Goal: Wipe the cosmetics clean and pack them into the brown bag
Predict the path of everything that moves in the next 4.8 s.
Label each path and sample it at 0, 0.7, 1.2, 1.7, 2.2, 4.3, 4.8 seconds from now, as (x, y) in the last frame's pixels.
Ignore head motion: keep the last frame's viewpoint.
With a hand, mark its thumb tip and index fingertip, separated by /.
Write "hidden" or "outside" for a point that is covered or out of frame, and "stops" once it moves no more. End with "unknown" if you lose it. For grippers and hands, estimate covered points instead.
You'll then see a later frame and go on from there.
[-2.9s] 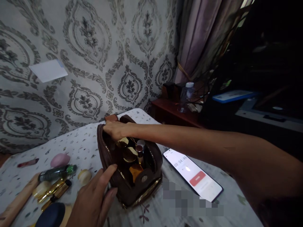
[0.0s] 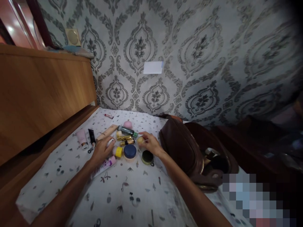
white and pink cosmetic tube: (106, 165) (106, 165) (106, 165) (106, 165) hidden (154, 171) (156, 164)
left hand: (114, 141)/(116, 142) (101, 134)/(102, 134) (93, 134)/(93, 135) (95, 136)/(94, 136) (113, 162)/(111, 158) (157, 182)/(165, 164) (152, 182)/(167, 173)
right hand: (140, 144)/(138, 135) (139, 146)/(139, 142) (144, 149)/(142, 144) (142, 166)/(137, 164) (143, 168)/(136, 166) unknown

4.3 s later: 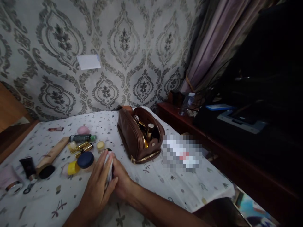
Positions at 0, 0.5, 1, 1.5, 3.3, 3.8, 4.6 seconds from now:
white and pink cosmetic tube: (109, 166) (110, 158) (94, 160) (93, 161) (92, 160) (106, 152) (86, 172)
white wipe: (108, 177) (108, 176) (80, 173) (83, 162) hidden (91, 174) (74, 170)
left hand: (113, 175)/(113, 156) (106, 179)/(114, 164) (82, 159)/(84, 157) (86, 163)/(85, 148) unknown

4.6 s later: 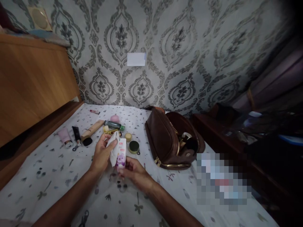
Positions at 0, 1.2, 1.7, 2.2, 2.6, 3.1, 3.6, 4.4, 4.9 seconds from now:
white and pink cosmetic tube: (121, 154) (124, 152) (127, 150) (124, 150) (128, 141) (135, 140) (187, 132) (209, 141) (192, 153)
white wipe: (113, 149) (116, 141) (123, 153) (114, 143) (118, 145) (129, 164) (160, 181) hidden hidden
left hand: (118, 139)/(112, 139) (118, 144)/(121, 140) (126, 152)/(131, 147) (118, 142)/(121, 139) (123, 147)/(124, 143) (131, 151)/(127, 151) (168, 159)/(168, 151) (180, 176)/(189, 161) (186, 169)/(187, 161)
right hand: (118, 170)/(116, 164) (123, 159)/(125, 154) (124, 159)/(127, 152) (129, 153)/(128, 154) (135, 150)/(132, 150) (134, 152)/(134, 147) (199, 151)/(188, 141) (213, 136)/(211, 137) (191, 151)/(191, 154)

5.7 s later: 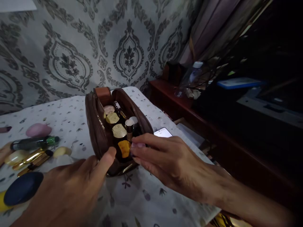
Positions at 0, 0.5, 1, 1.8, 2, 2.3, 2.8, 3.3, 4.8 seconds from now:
white wipe: hidden (79, 154) (61, 182) outside outside (28, 206) (70, 166) (67, 169) outside
small jar with dark green lid: (69, 167) (69, 167) (69, 167) (69, 167) (68, 168) (68, 171) (79, 168) (76, 168) (60, 177)
left hand: (94, 169)/(112, 148) (96, 172)/(109, 153) (77, 203)/(90, 191) outside outside (20, 218)/(40, 199) (66, 175)/(69, 161) (65, 180)/(64, 163) outside/(10, 191)
right hand: (136, 157)/(132, 155) (143, 153)/(131, 149) (143, 188)/(133, 175) (64, 188)/(63, 163) (64, 178)/(67, 161) (66, 176)/(64, 167) (74, 171)/(71, 166) (72, 174)/(69, 165) (61, 185)/(56, 168)

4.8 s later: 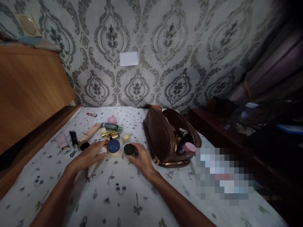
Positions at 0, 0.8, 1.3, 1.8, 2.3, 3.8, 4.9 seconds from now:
white wipe: (102, 151) (125, 165) (111, 163) (119, 153) (122, 165) (165, 151) (167, 150)
small bottle with yellow cap: hidden (129, 156) (122, 161) (124, 156) (132, 157) (177, 144) (172, 144)
left hand: (106, 152)/(108, 145) (130, 147)/(127, 152) (123, 144)/(122, 150) (125, 148)/(127, 149) (125, 148)/(126, 150) (160, 149)/(171, 140) (160, 145)/(173, 138)
right hand: (129, 155)/(129, 144) (132, 150)/(129, 150) (124, 170)/(123, 154) (123, 164)/(125, 151) (136, 165)/(133, 156) (184, 143)/(181, 144) (182, 145)/(181, 147)

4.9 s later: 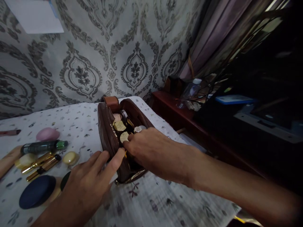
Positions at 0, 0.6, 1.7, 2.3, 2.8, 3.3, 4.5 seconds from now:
white wipe: (113, 177) (106, 181) outside (41, 193) (19, 194) hidden outside
small bottle with yellow cap: (126, 154) (133, 152) stops
round jar with navy lid: (39, 192) (39, 192) (39, 192) (36, 200) (34, 206) (30, 212) outside
small jar with dark green lid: (65, 182) (65, 182) (77, 173) (70, 183) (73, 179) stops
left hand: (103, 170)/(122, 150) (96, 175)/(120, 150) (49, 219)/(65, 196) (38, 191)/(49, 178) (28, 188)/(44, 179) (22, 198)/(32, 179) outside/(14, 198)
right hand: (136, 153)/(135, 158) (140, 143)/(145, 153) (77, 184)/(71, 176) (62, 203)/(54, 183) outside/(40, 187) outside/(29, 193) outside/(14, 209)

